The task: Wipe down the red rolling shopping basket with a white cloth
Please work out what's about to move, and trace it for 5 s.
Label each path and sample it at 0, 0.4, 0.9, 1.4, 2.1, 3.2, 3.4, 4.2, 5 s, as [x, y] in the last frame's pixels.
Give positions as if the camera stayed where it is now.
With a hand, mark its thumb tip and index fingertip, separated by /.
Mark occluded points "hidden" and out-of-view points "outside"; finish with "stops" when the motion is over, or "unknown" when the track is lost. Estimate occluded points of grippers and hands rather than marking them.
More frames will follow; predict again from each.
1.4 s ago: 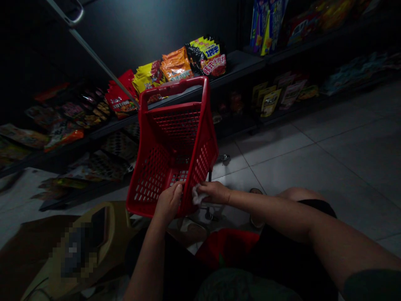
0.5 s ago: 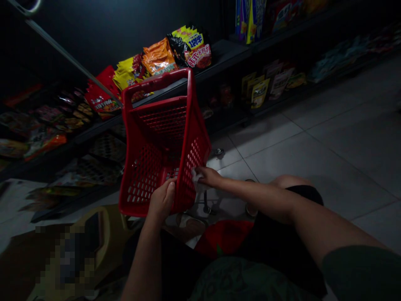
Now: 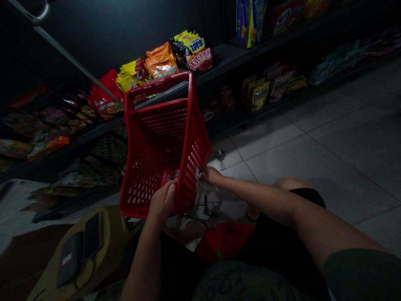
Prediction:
red rolling shopping basket: [166, 150] [165, 150] [163, 152] [163, 154] [161, 154] [159, 159] [161, 159] [161, 162] [167, 156]
white cloth: [200, 176] [199, 171] [201, 172] [197, 162] [192, 147] [203, 157] [204, 155] [211, 160] [206, 141]
left hand: [173, 184]/[179, 182] [176, 184]/[180, 181] [182, 179]/[181, 163] [184, 175]/[179, 161] [183, 177]/[178, 162] [179, 178]/[183, 178] [178, 180]/[182, 180] [176, 190]/[181, 187] [171, 188]/[178, 191]
right hand: [201, 179]/[197, 173] [200, 173]/[195, 166] [201, 170]/[198, 164] unknown

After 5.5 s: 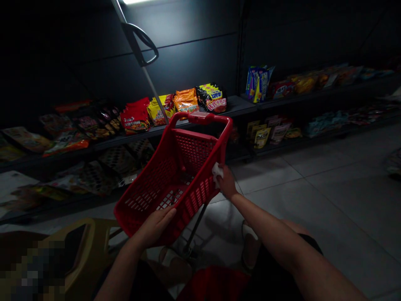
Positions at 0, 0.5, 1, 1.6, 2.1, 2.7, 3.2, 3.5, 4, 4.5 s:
red rolling shopping basket: [179, 177] [172, 180] [170, 180] [166, 182] [169, 181] [177, 180] [176, 176] stops
white cloth: [217, 173] [214, 175] [209, 181] [206, 165] [214, 157] [220, 166] [214, 176] [218, 185] [221, 163] [223, 166]
left hand: [176, 209]/[182, 211] [172, 213]/[178, 216] [168, 215]/[175, 212] [186, 187]/[187, 184] [186, 190]/[188, 185] [187, 193]/[190, 187] [181, 190]/[185, 186] [183, 189]/[185, 184] stops
right hand: [219, 174]/[217, 163] [213, 177]/[209, 169] [207, 183]/[205, 173] [206, 166]/[203, 158] [215, 163]/[211, 153] [222, 171]/[218, 160] [220, 179]/[213, 172] [221, 190]/[217, 181] [217, 176]/[216, 166] [220, 174]/[222, 164]

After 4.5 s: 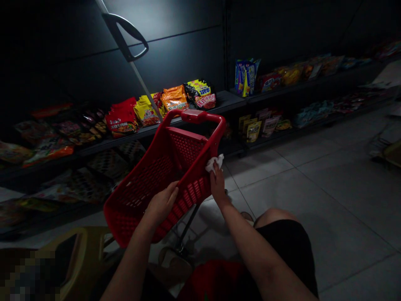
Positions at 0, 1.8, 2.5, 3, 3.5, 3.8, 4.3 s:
white cloth: [214, 163] hidden [206, 185] [189, 198] [204, 193] [179, 232] [180, 215]

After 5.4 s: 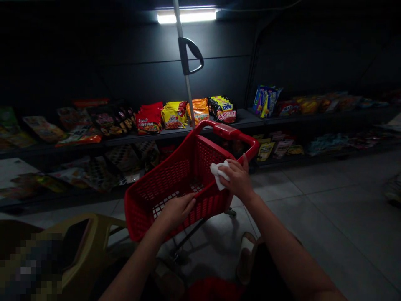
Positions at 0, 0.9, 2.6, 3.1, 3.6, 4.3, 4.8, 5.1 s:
red rolling shopping basket: [185, 180] [187, 183] [179, 181] [176, 183] [174, 184] [172, 192] [164, 190] [170, 182]
white cloth: [220, 173] [196, 202] [215, 220] [211, 190] [236, 178] [226, 219] [206, 211] [180, 202]
left hand: [195, 200]/[199, 196] [187, 195]/[191, 196] [185, 190]/[183, 197] [182, 192]/[180, 200] [171, 195]/[169, 204] [157, 199]/[158, 207] [210, 225]/[200, 185] [166, 201]/[159, 191]
right hand: [217, 178]/[215, 171] [203, 205]/[197, 204] [219, 224]/[213, 215] [214, 193]/[206, 188] [244, 181]/[233, 176] [236, 206]/[223, 204] [216, 211]/[207, 201] [223, 188]/[214, 187]

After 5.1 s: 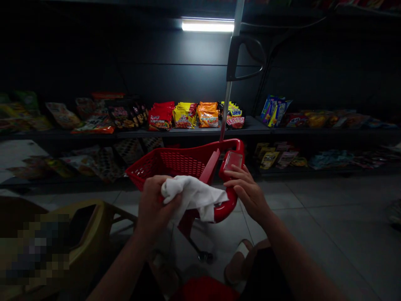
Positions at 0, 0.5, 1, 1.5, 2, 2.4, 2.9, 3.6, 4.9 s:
red rolling shopping basket: [185, 176] [188, 183] [190, 183] [188, 185] [188, 186] [188, 183] [183, 185] [180, 200] [176, 200]
white cloth: [193, 195] [202, 190] [208, 188] [207, 188] [200, 160] [203, 175] [214, 171] [218, 168] [212, 157]
left hand: [181, 192]/[175, 183] [199, 178]/[203, 174] [202, 176]/[207, 171] [207, 178]/[213, 175] [191, 164]/[197, 155] [204, 190]/[214, 183] [215, 176]/[217, 172] [220, 169]/[220, 165] [216, 158]/[213, 158]
right hand: [234, 186]/[225, 185] [233, 193]/[223, 194] [231, 197]/[220, 198] [230, 202]/[218, 203] [234, 198]/[223, 199] [235, 197]/[223, 199] [245, 194]/[234, 197] [248, 156]/[245, 148] [237, 156]/[237, 148]

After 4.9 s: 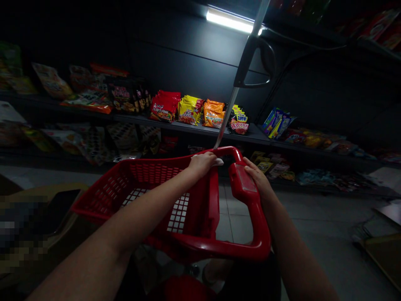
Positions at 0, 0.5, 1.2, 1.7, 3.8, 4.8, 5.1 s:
red rolling shopping basket: [174, 201] [173, 200] [173, 193] [171, 191] [195, 185] [191, 182] [189, 182]
white cloth: [217, 161] [219, 167] [229, 189] [232, 184] [224, 232] [214, 195] [210, 195]
left hand: [221, 163]/[217, 163] [222, 163]/[225, 158] [222, 186]/[238, 181] [227, 194]/[240, 187] [216, 273]/[212, 258] [218, 219]/[234, 199] [206, 238]/[229, 219]
right hand: [244, 167]/[243, 157] [241, 165]/[241, 157] [242, 165]/[241, 156] [241, 165]/[240, 156] [261, 180]/[256, 171] [241, 197]/[234, 185] [249, 193]/[238, 189]

